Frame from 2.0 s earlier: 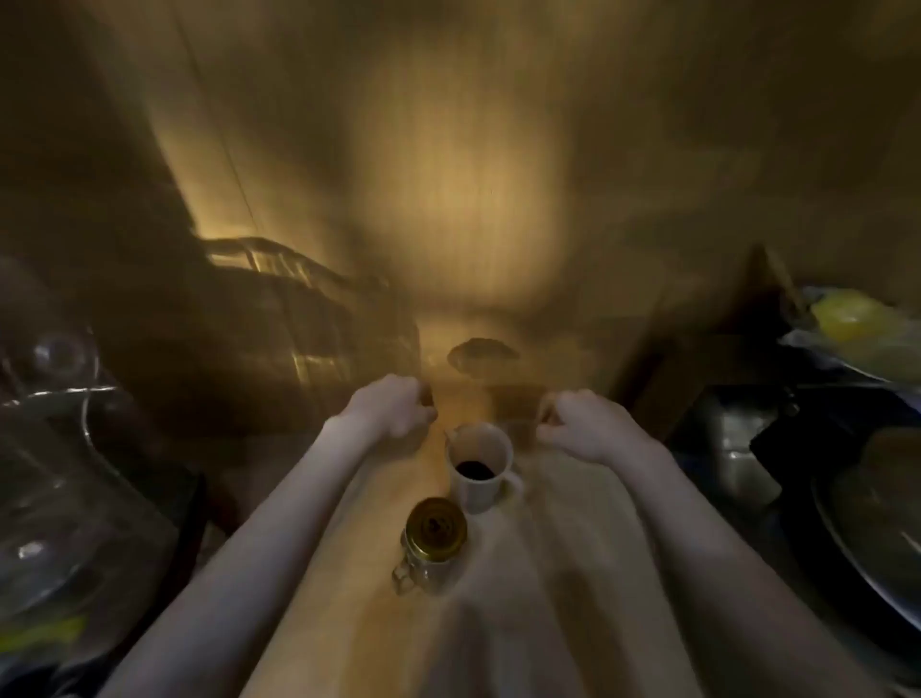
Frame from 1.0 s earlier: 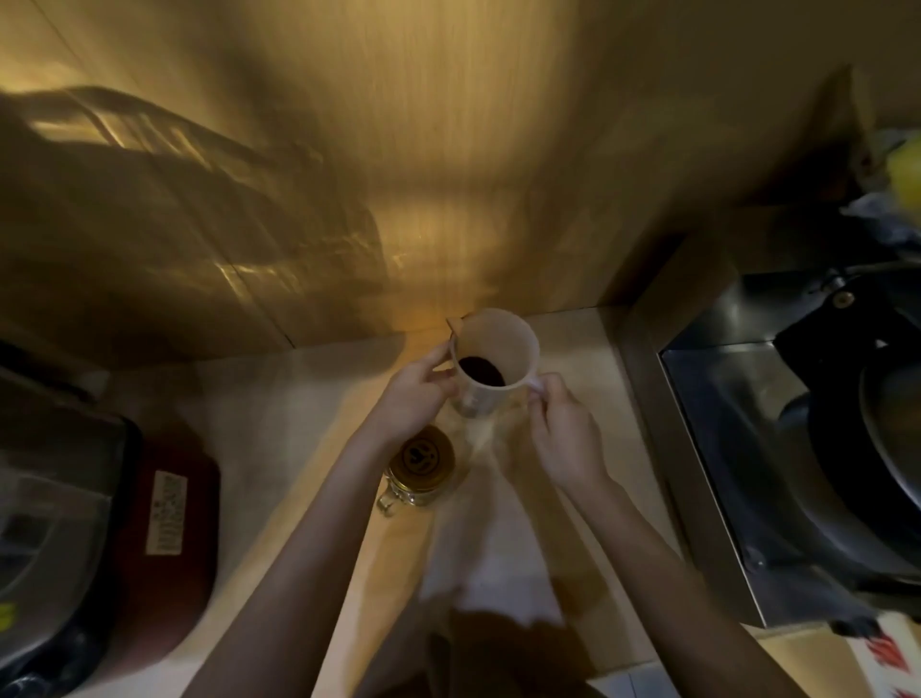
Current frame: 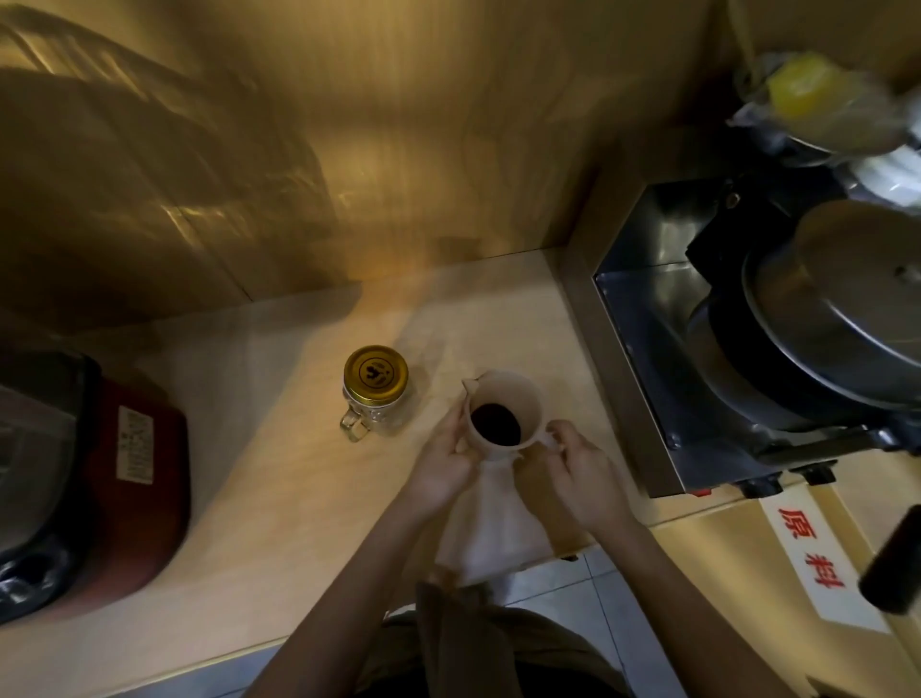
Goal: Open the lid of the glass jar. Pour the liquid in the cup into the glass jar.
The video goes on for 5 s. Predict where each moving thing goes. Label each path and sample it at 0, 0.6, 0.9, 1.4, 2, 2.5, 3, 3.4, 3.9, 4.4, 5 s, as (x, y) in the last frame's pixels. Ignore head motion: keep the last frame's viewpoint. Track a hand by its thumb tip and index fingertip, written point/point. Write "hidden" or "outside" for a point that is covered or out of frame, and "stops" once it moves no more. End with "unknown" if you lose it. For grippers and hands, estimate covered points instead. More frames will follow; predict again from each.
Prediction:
gold metal jar lid: (376, 373) (376, 373) (370, 376) (416, 323) (429, 342) (429, 354) stops
left hand: (492, 449)/(479, 387) (385, 420)/(334, 372) (405, 414)/(355, 367) (402, 413)/(357, 366) (403, 414)/(356, 363) (403, 415)/(357, 366) (404, 418)/(355, 364) (398, 422)/(353, 367) (406, 432)/(360, 372) (336, 414)/(354, 410) (345, 408)/(353, 419)
right hand: (549, 445)/(545, 429) (372, 401)/(376, 325) (352, 403)/(337, 336) (403, 347)/(414, 290) (427, 366)/(417, 306) (433, 372)/(418, 316) (471, 297)/(462, 292) (541, 401)/(539, 383) (547, 422)/(535, 439) (552, 419)/(518, 454) (552, 402)/(549, 437)

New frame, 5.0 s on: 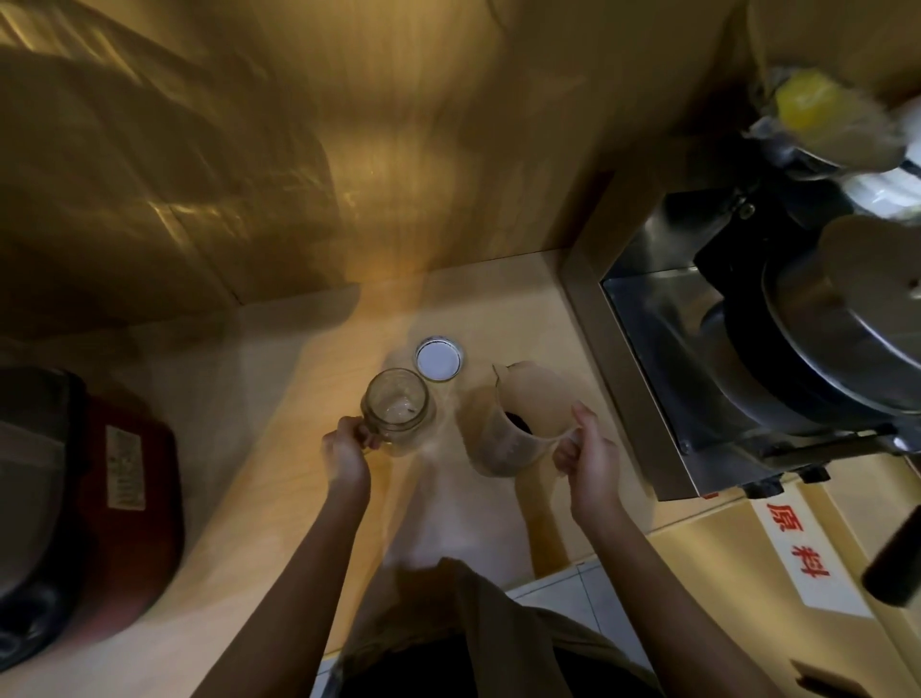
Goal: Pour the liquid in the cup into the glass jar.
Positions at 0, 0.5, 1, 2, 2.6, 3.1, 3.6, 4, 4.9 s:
translucent plastic measuring cup: (524, 416) (546, 370) (533, 268) (477, 251) (485, 216) (499, 204) (507, 206) (507, 189) (508, 137)
glass jar with handle: (399, 410) (401, 390) (400, 397) (431, 403) (438, 397) (454, 386) (461, 380) (463, 375) (463, 356)
left hand: (355, 420)/(367, 432) (353, 366)/(353, 391) (347, 330)/(341, 372) (361, 343)/(368, 395) (366, 347)/(372, 398) (380, 325)/(385, 385) (388, 321)/(393, 385) (383, 322)/(393, 385) (382, 303)/(387, 362)
right hand: (572, 411)/(575, 448) (616, 336)/(601, 394) (565, 170)/(611, 247) (463, 135)/(524, 193) (473, 121)/(534, 186) (488, 110)/(547, 175) (498, 110)/(558, 178) (489, 102)/(552, 167) (490, 64)/(550, 136)

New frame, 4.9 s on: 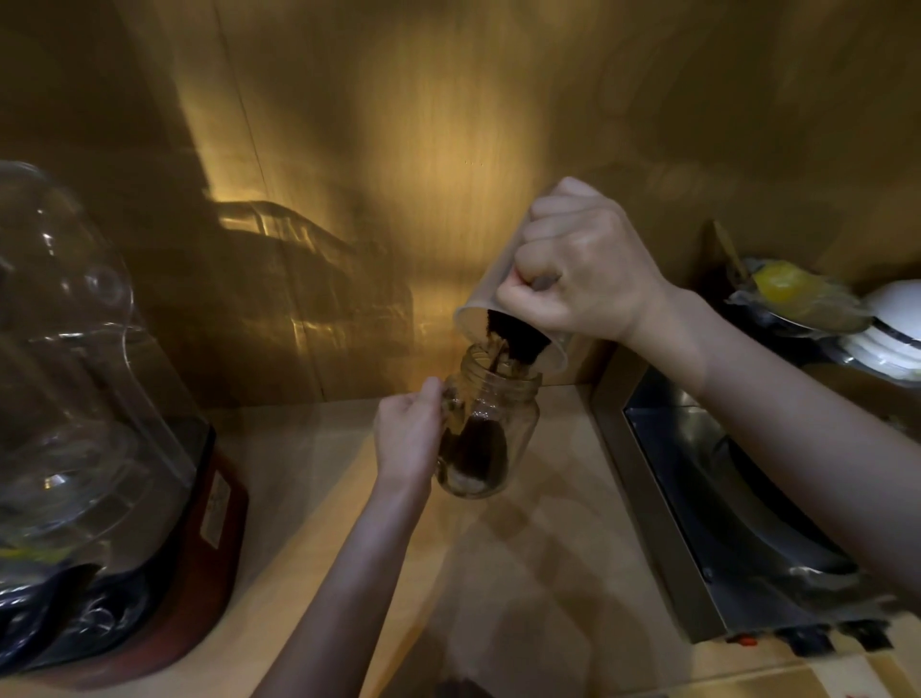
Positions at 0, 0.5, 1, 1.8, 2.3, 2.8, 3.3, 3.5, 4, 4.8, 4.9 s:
translucent plastic measuring cup: (521, 288) (526, 273) (527, 256) (529, 243) (526, 234) (523, 221) (517, 212) (516, 208) (516, 264) (440, 387) (432, 394)
glass jar with handle: (488, 425) (494, 416) (495, 409) (494, 403) (493, 399) (492, 397) (491, 394) (489, 393) (478, 408) (400, 458) (405, 454)
left hand: (438, 383)/(435, 419) (444, 374)/(446, 410) (445, 365)/(451, 408) (443, 359)/(450, 394) (442, 354)/(449, 388) (442, 352)/(447, 384) (440, 351)/(447, 380) (437, 348)/(449, 378) (428, 361)/(438, 392) (355, 440)/(364, 465) (362, 436)/(373, 459)
right hand: (509, 255)/(540, 288) (510, 241)/(542, 274) (514, 228)/(547, 263) (511, 223)/(546, 262) (506, 221)/(543, 260) (492, 227)/(534, 264) (491, 231)/(530, 265) (489, 230)/(529, 265) (525, 227)/(556, 269) (468, 374)/(467, 379) (463, 389)/(468, 397)

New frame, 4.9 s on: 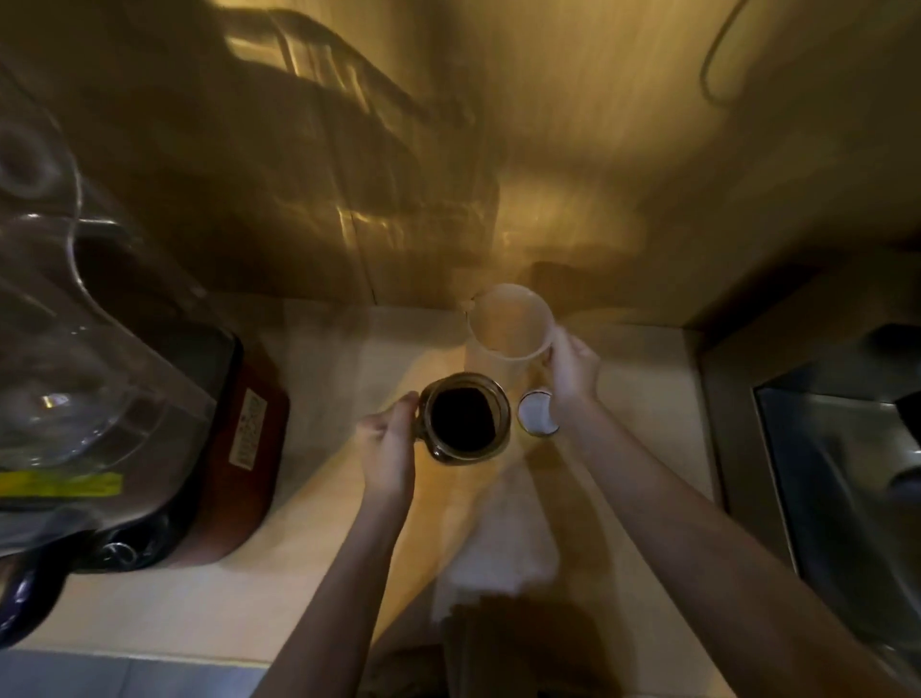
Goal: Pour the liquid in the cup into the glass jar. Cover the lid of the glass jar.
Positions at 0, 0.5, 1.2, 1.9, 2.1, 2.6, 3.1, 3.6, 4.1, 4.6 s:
translucent plastic measuring cup: (507, 334) (495, 358) stops
glass jar with handle: (463, 419) (483, 445) (484, 457) (479, 455) (463, 462) stops
gold metal jar lid: (540, 413) (540, 413) (550, 435) (520, 444) (489, 447) stops
left hand: (413, 388)/(424, 420) (441, 422)/(452, 456) (438, 433)/(452, 466) (494, 496)/(461, 421) stops
right hand: (548, 334)/(554, 352) (565, 358)/(546, 368) (525, 453)/(560, 393) (503, 490)/(509, 378) (475, 494)/(468, 400) (467, 483)/(466, 407) (478, 477)/(511, 425) (478, 490)/(459, 404) (467, 490)/(477, 408) (485, 502)/(473, 404)

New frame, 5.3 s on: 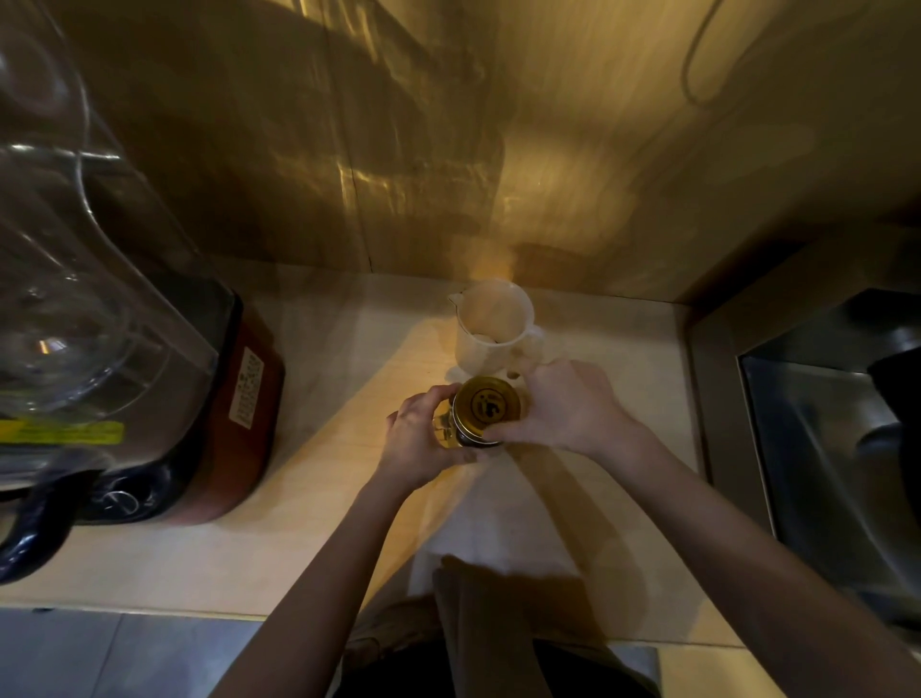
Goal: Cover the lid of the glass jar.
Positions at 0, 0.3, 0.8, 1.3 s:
glass jar with handle: (465, 422) (463, 423) (476, 425) (518, 499)
gold metal jar lid: (486, 407) (486, 410) (489, 410) (528, 475)
left hand: (486, 454)/(460, 387) (494, 454)/(464, 388) (495, 461)/(471, 393) (506, 255)/(496, 203)
right hand: (480, 427)/(500, 364) (475, 451)/(472, 374) (466, 446)/(499, 371) (657, 297)/(682, 230)

